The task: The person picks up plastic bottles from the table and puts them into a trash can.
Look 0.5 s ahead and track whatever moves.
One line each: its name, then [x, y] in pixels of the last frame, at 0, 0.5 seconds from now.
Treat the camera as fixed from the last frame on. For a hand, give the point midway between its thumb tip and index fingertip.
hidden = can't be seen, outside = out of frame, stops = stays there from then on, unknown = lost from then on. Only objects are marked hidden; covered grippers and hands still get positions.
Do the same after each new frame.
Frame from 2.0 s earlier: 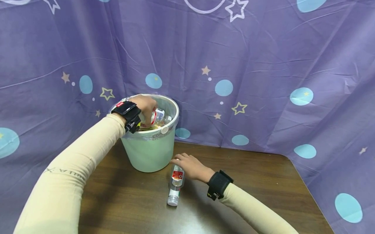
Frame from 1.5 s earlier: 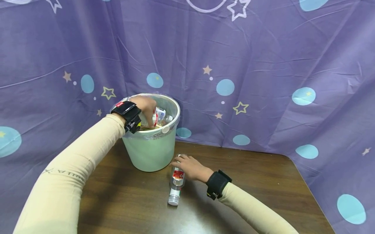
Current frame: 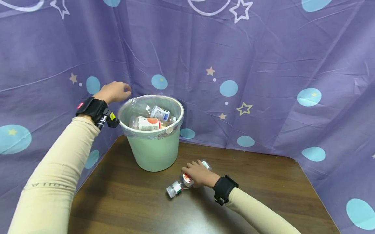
clear bottle with white cap and red label: [189, 178] [199, 173]
left hand: [133, 91] [126, 100]
right hand: [193, 181] [201, 176]

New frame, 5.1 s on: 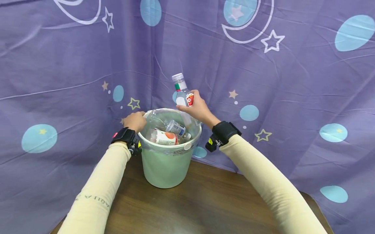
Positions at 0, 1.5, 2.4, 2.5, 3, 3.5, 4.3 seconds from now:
clear bottle with white cap and red label: [185, 102] [180, 123] stops
right hand: [186, 100] [182, 117] [180, 128] [182, 130] [183, 132] [185, 133] [187, 133]

